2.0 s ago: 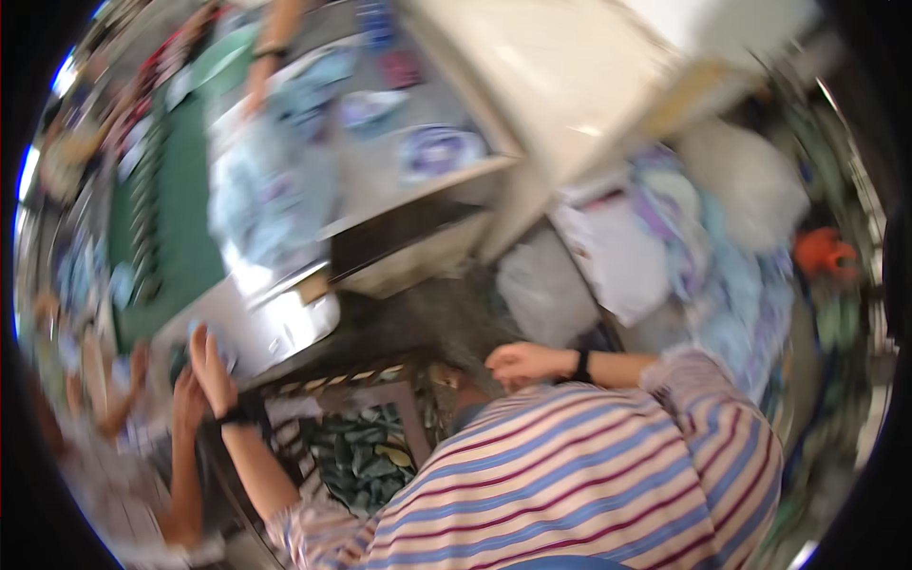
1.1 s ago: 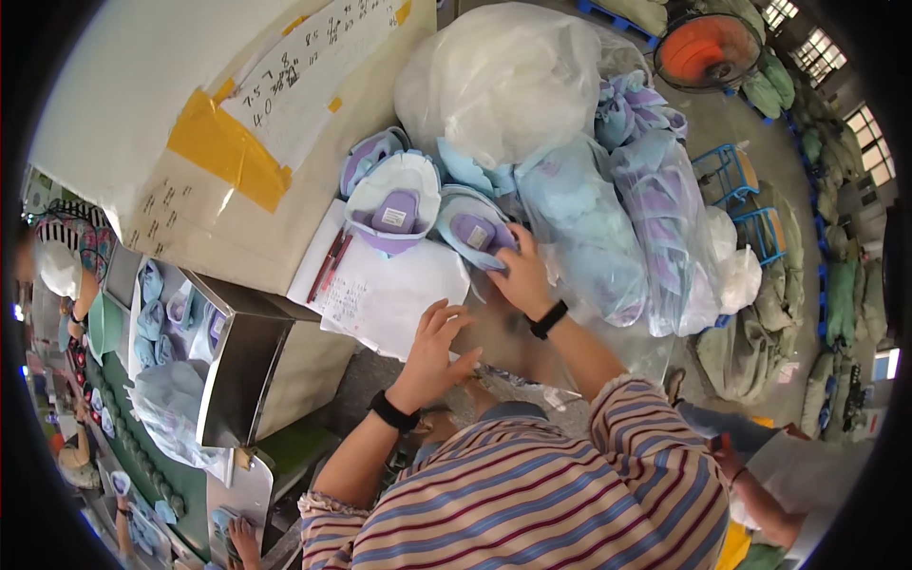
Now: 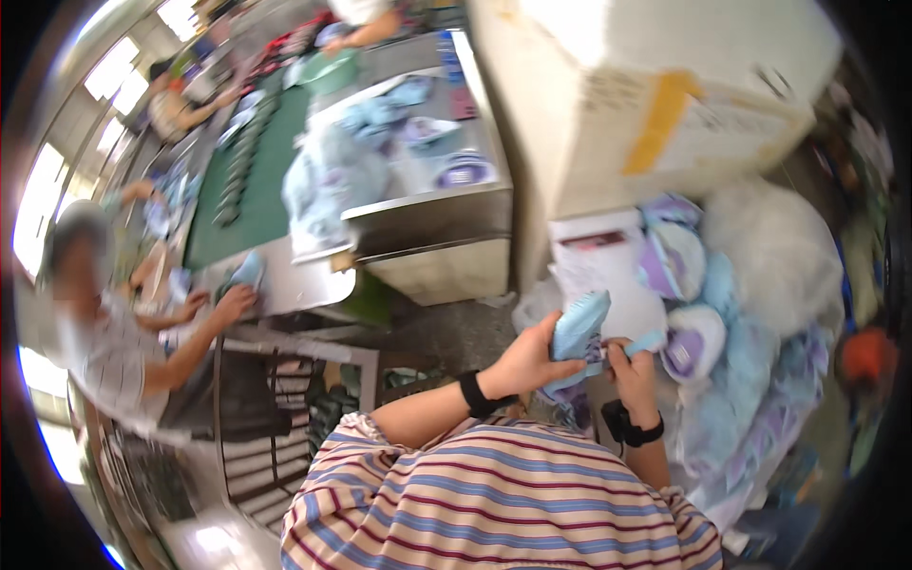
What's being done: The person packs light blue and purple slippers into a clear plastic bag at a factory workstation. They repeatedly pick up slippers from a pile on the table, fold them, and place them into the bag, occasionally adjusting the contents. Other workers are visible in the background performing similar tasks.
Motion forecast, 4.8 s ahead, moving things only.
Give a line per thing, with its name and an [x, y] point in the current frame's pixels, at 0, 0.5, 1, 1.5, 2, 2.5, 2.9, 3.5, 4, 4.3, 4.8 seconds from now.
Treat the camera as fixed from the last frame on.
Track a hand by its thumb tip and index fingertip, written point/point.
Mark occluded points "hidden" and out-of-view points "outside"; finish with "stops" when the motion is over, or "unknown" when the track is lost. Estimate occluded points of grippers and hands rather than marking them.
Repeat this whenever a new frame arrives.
light blue shoe upper with strap: [577, 335] [382, 298] [334, 303] [397, 307] [497, 324] [481, 271] [411, 259] [278, 245] [276, 180] [286, 159] [305, 136]
left hand: [580, 363]/[575, 319] [393, 312]/[376, 305] [334, 308]/[342, 307] [404, 342]/[381, 297] [487, 367]/[477, 307] [465, 312]/[464, 296] [404, 301]/[406, 277] [285, 271]/[279, 251] [280, 215]/[278, 201] [283, 191]/[282, 179] [300, 161]/[299, 152]
right hand: [617, 342]/[606, 349] [455, 269]/[451, 257] [382, 316]/[354, 310] [422, 327]/[435, 273] [617, 345]/[624, 335] [663, 366]/[669, 354] [436, 255]/[443, 221] [297, 205]/[294, 208] [287, 145]/[283, 164] [296, 132]/[294, 154] [312, 113]/[310, 134]

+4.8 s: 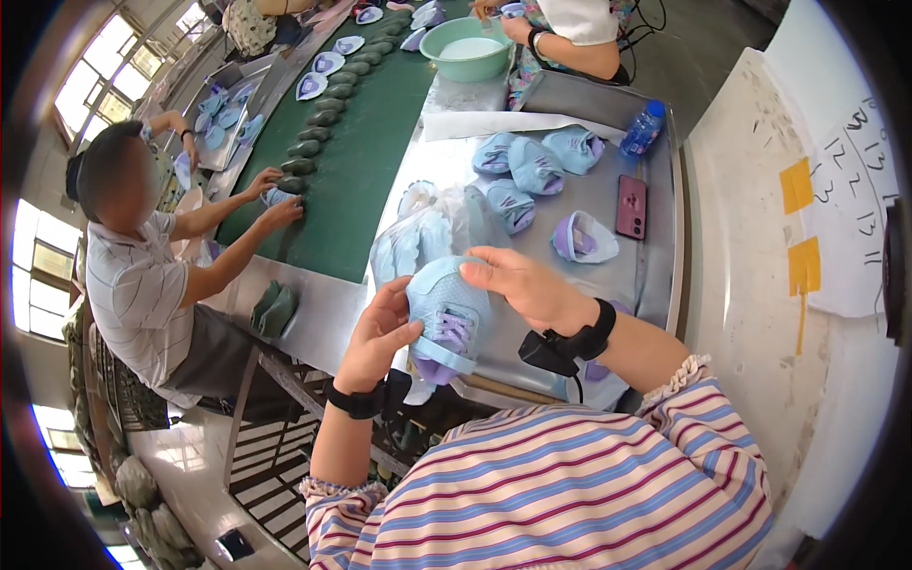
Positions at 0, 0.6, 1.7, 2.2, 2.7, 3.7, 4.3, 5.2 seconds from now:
light blue shoe upper with strap: [447, 316] [469, 228] [553, 251] [709, 90] [257, 296] [194, 184] [211, 191] [211, 191]
clear plastic bag: [435, 235] [435, 235] [435, 235] [435, 235] [435, 235] [435, 235] [447, 269] [445, 303]
left hand: [426, 335]/[419, 278] [435, 327]/[425, 252] [413, 359]/[414, 300] [369, 447]/[362, 411] [297, 359]/[248, 292] [254, 198]/[246, 197] [434, 271]/[404, 233] [401, 297]/[398, 285]
right hand: [467, 259]/[448, 277] [500, 256]/[491, 261] [682, 180]/[650, 153] [740, 42]/[712, 30] [365, 161]/[346, 180] [515, 262]/[510, 257] [482, 227]/[488, 198] [475, 227]/[474, 224]

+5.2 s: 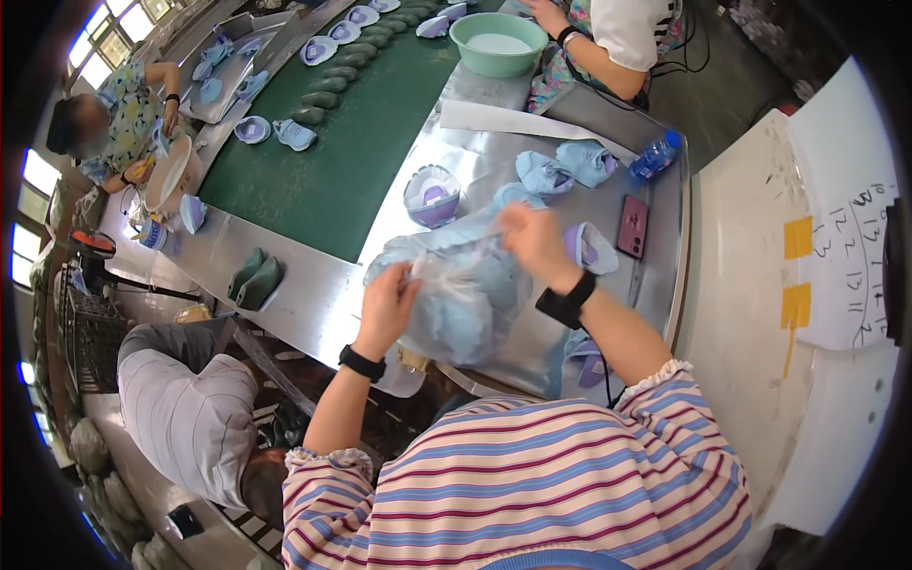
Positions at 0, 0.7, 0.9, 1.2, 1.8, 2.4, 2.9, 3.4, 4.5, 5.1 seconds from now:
clear plastic bag: [453, 296] [444, 290] [442, 287] [446, 277] [457, 273] [446, 277] [466, 299] [479, 309] [489, 322] [489, 322]
stack of light blue shoe uppers: hidden hidden hidden hidden [437, 256] [437, 256] [437, 256] [437, 256] [483, 261] [409, 219]
left hand: [417, 286]/[415, 272] [427, 303]/[427, 292] [434, 294]/[443, 289] [346, 316]/[352, 317] [445, 345]/[444, 343] [369, 244]/[357, 234] [389, 259]/[398, 267] [399, 301]/[395, 289] [440, 286]/[426, 232] [397, 214]/[389, 198]
right hand: [506, 225]/[505, 221] [499, 229]/[497, 234] [487, 245]/[487, 238] [547, 205]/[546, 201] [497, 229]/[504, 216] [494, 204]/[502, 193] [501, 227]/[498, 222] [537, 252]/[533, 248] [500, 242]/[497, 201] [496, 229]/[511, 181]

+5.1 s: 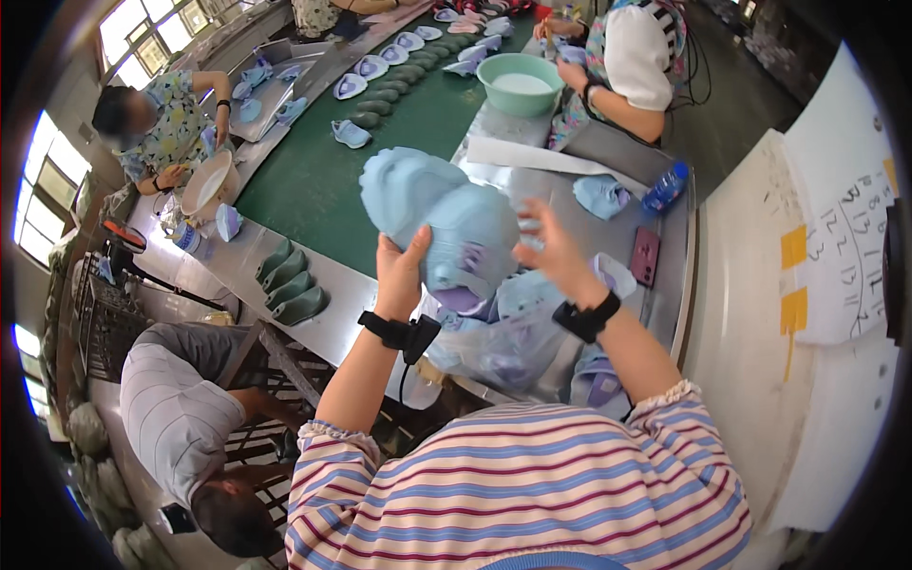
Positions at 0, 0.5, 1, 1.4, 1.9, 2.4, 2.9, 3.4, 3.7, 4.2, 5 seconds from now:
stack of light blue shoe uppers: [439, 228] [461, 207] [448, 225] [441, 237] [288, 185] hidden hidden hidden hidden hidden hidden
stack of light blue shoe uppers: hidden hidden hidden hidden [467, 288] [467, 288] [480, 287] [524, 290] [501, 283] [414, 234] [379, 244]
left hand: [428, 228]/[421, 217] [404, 221]/[423, 211] [408, 239]/[428, 224] [415, 261]/[419, 243] [285, 187]/[288, 186] [443, 279]/[434, 250] [487, 311]/[463, 274] [536, 301]/[506, 277] [485, 294]/[484, 287] [397, 252]/[401, 226] [348, 257]/[360, 242]
right hand: [512, 244]/[527, 206] [512, 264]/[513, 235] [497, 292]/[499, 274] [489, 280]/[492, 254] [555, 197]/[573, 181] [504, 277]/[496, 266] [526, 320]/[514, 289] [562, 341]/[551, 320] [578, 326]/[569, 310] [456, 269]/[458, 197] [485, 293]/[481, 274]

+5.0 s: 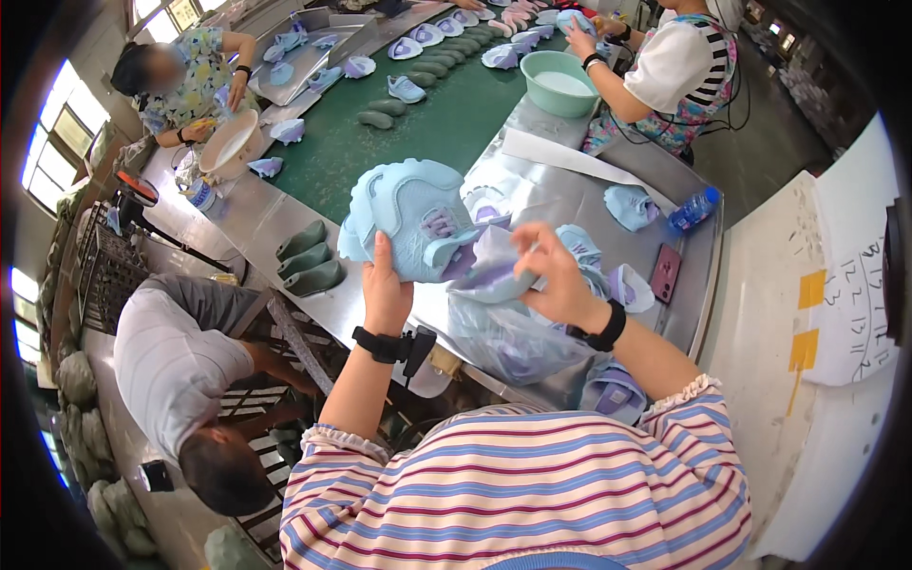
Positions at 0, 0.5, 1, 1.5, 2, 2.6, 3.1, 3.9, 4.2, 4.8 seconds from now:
clear plastic bag: [513, 335] [513, 335] [513, 335] [513, 335] [513, 335] [513, 335] [513, 335] [528, 316] [541, 321] [529, 296]
stack of light blue shoe uppers: [416, 225] [403, 199] [485, 222] [469, 235] [486, 268] [460, 215] hidden hidden hidden hidden
stack of light blue shoe uppers: hidden hidden hidden hidden hidden hidden hidden hidden [562, 302] [482, 249]
bunch of blue and purple shoe uppers: hidden hidden hidden hidden hidden hidden hidden [582, 320] [582, 320] [544, 299]
left hand: [380, 234]/[393, 220] [374, 219]/[389, 204] [440, 235]/[455, 222] [444, 262]/[444, 242] [448, 187]/[461, 190] [448, 214]/[431, 196] [443, 205]/[446, 191] [518, 337]/[523, 301] [577, 284]/[549, 284] [441, 239]/[460, 237]
right hand: [518, 291]/[519, 271] [582, 282]/[584, 261] [587, 270]/[566, 232] [508, 272]/[514, 247] [519, 289]/[528, 269] [488, 232]/[507, 187] [528, 277]/[522, 262] [577, 298]/[569, 264] [579, 307]/[581, 293] [544, 292]/[549, 270]

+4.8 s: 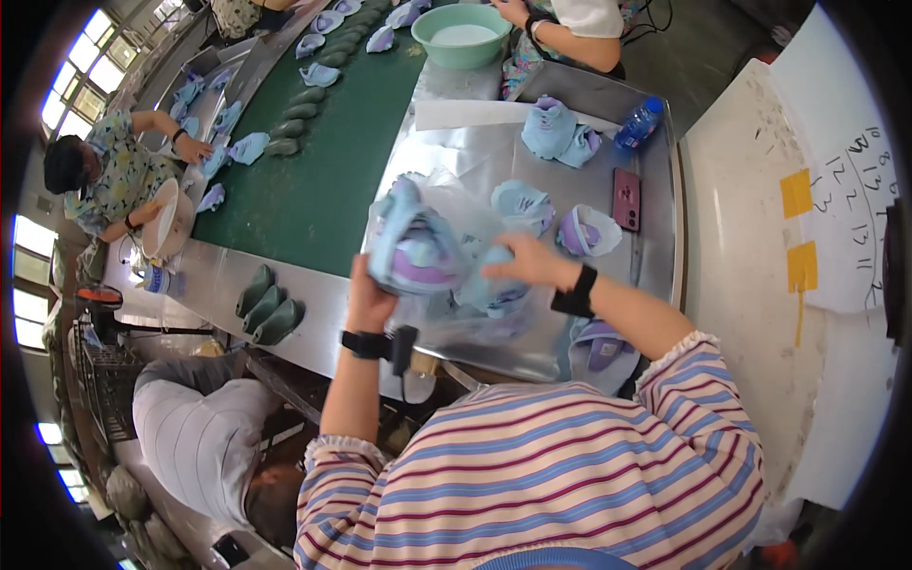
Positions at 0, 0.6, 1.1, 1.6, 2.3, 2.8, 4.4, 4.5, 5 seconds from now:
stack of light blue shoe uppers: [416, 245] [351, 242] [404, 215] [361, 241] [321, 242] [342, 227] hidden hidden hidden
bunch of blue and purple shoe uppers: [492, 281] [552, 174] [545, 140] stops
stack of light blue shoe uppers: hidden [452, 285] [452, 285] hidden hidden hidden [459, 290] [464, 282] [490, 316]
left hand: [370, 250]/[390, 241] [324, 266]/[305, 223] [391, 244]/[356, 194] [363, 292]/[350, 237] [293, 276]/[302, 251] [313, 268]/[329, 239] [440, 313]/[433, 259] [458, 281]/[444, 248] [459, 340]/[476, 290]
right hand: [491, 272]/[492, 245] [573, 127]/[551, 104] [451, 190]/[443, 172] [561, 136]/[561, 116] [472, 295]/[475, 309] [490, 290]/[492, 291] [491, 287]/[475, 269] [492, 269]/[476, 247] [477, 219]/[478, 210]

